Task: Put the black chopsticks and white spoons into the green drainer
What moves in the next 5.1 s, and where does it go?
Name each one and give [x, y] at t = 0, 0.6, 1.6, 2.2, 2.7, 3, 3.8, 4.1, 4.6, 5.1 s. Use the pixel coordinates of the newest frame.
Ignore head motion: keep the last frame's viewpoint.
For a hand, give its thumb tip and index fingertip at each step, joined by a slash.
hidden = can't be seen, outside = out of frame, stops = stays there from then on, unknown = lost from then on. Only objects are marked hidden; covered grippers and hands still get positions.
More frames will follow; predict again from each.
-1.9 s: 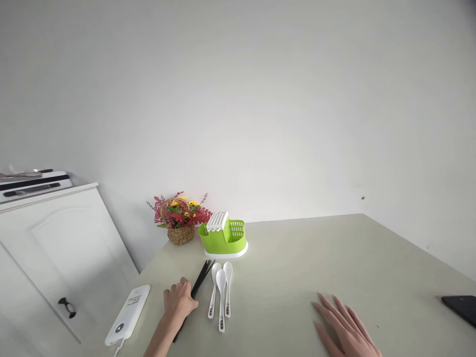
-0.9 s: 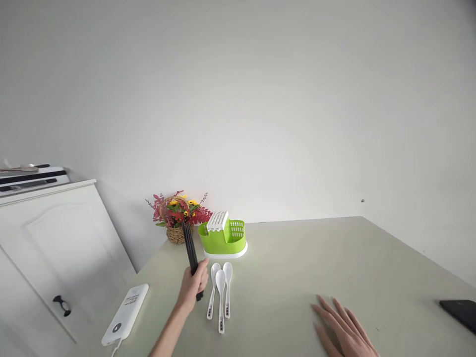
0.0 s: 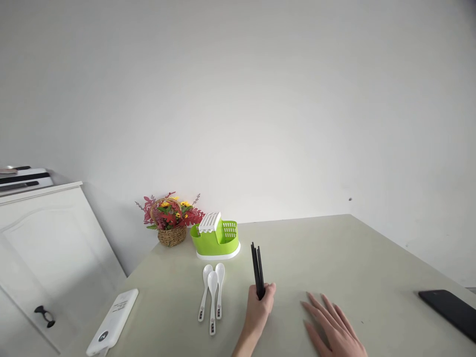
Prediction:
bunch of white spoons: [212, 293] [212, 293] [212, 293] [214, 281] [214, 283] [231, 282] [307, 300] [308, 300] [310, 301] [312, 308]
pair of black chopsticks: [259, 278] [266, 280] [268, 298] [261, 304] stops
left hand: [276, 281]/[265, 301] [270, 288]/[267, 298] [258, 313]/[259, 305] [220, 296]/[209, 283] [210, 302]/[211, 295] [224, 314]/[232, 294] [294, 327]/[301, 306] [296, 328]/[301, 306] [298, 332]/[303, 306] [311, 337]/[302, 308]
right hand: [307, 323]/[303, 302] [307, 323]/[302, 301] [309, 327]/[303, 303] [309, 328]/[304, 303] [309, 328]/[304, 302] [309, 328]/[304, 302] [330, 316]/[322, 293] [328, 318]/[322, 293] stops

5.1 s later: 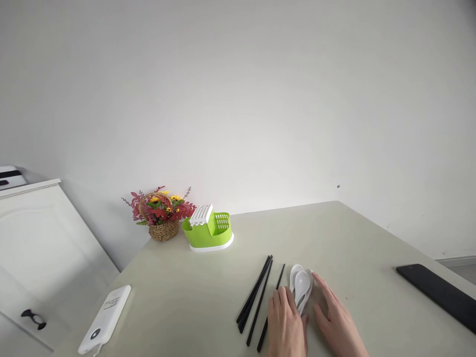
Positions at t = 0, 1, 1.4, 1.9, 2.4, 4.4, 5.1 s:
green drainer with white rack: [208, 231] [214, 230] [254, 228] [278, 230] stops
pair of black chopsticks: [253, 291] [253, 291] [253, 291] [253, 291] [253, 291] [236, 259] [240, 253]
left hand: [299, 317]/[291, 292] [216, 218]/[209, 212] [261, 219]/[256, 209] [290, 224]/[285, 212] [255, 244]/[255, 249] [228, 244]/[234, 256] [241, 262]/[248, 270]
right hand: [316, 301]/[312, 275] [320, 297]/[329, 275] [320, 295]/[329, 276] [320, 294]/[327, 275] [321, 295]/[327, 275] [306, 276]/[302, 263] [231, 243]/[229, 252]

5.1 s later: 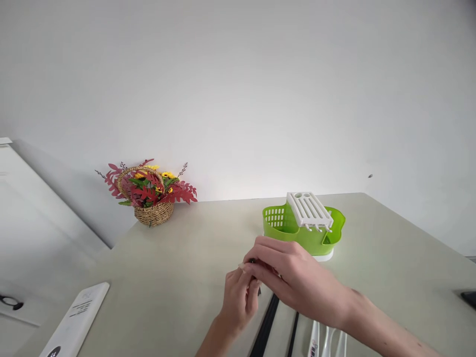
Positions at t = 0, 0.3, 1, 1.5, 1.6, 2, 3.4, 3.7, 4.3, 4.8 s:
pair of black chopsticks: [254, 264] [264, 265] [267, 260] [277, 244] [284, 200] [287, 185] [284, 203] stops
pair of black chopsticks: [266, 325] [266, 325] [266, 325] [266, 325] [266, 325] [266, 325] [268, 307] [263, 310] [261, 285] [264, 274]
left hand: [255, 275]/[263, 283] [262, 273]/[270, 283] [268, 278]/[271, 288] [265, 277]/[270, 279] [263, 277]/[271, 277] [264, 278]/[267, 288] [276, 299]/[265, 295] [271, 295]/[268, 292] [256, 288]/[257, 294] [257, 275]/[258, 285]
right hand: [250, 262]/[245, 273] [263, 245]/[264, 259] [270, 235]/[274, 248] [288, 213]/[289, 223] [316, 169]/[314, 176] [299, 154]/[304, 163] [357, 295]/[352, 281] [392, 316]/[389, 309] [387, 321]/[378, 311] [387, 322]/[375, 312]

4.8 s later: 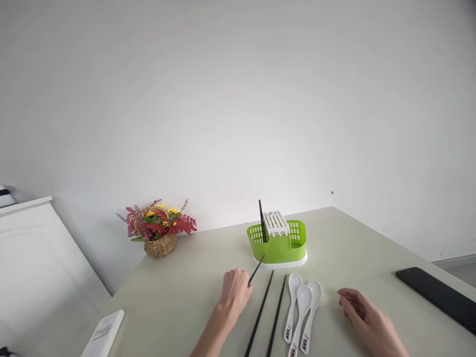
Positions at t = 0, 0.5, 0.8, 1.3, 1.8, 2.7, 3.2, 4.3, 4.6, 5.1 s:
pair of black chopsticks: [251, 277] [241, 259] [243, 263] [243, 265] [234, 271] [254, 290] stops
left hand: [248, 281]/[249, 288] [243, 263]/[242, 262] [246, 266]/[245, 266] [246, 270]/[245, 268] [241, 273]/[240, 273] [258, 291]/[258, 290] [258, 291]/[257, 291] [255, 287]/[256, 287] stops
right hand: [339, 299]/[338, 298] [340, 299]/[338, 297] [340, 299]/[340, 298] [340, 299]/[340, 298] [340, 300]/[340, 298] [291, 315]/[288, 309] [290, 313]/[288, 314] [294, 310]/[293, 318] stops

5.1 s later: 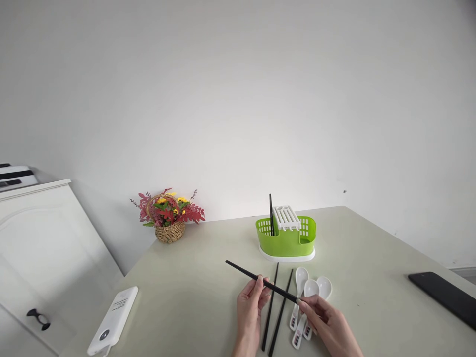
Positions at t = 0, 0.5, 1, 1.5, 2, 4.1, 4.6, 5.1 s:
pair of black chopsticks: [263, 282] [262, 281] [263, 281] [263, 280] [269, 283] [270, 214] stops
pair of black chopsticks: [276, 310] [276, 310] [276, 310] [276, 310] [276, 310] [276, 310] [280, 305] [271, 291]
left hand: [263, 277]/[264, 278] [263, 278]/[264, 279] [264, 277]/[265, 278] [265, 276]/[266, 277] [251, 271]/[251, 271] [254, 207]/[253, 209] [283, 291]/[274, 281] [267, 293]/[269, 294]

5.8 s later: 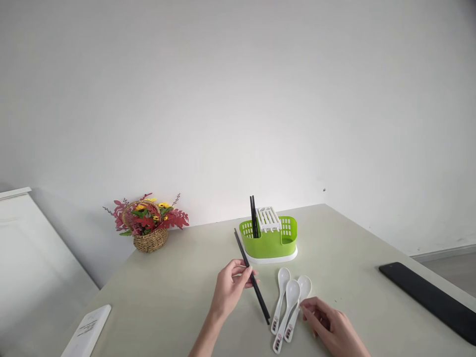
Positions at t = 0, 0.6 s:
pair of black chopsticks: [251, 277] [261, 287]
left hand: [253, 267]/[250, 270] [257, 282]/[256, 282]
right hand: [302, 308]/[302, 316] [296, 319]/[295, 329]

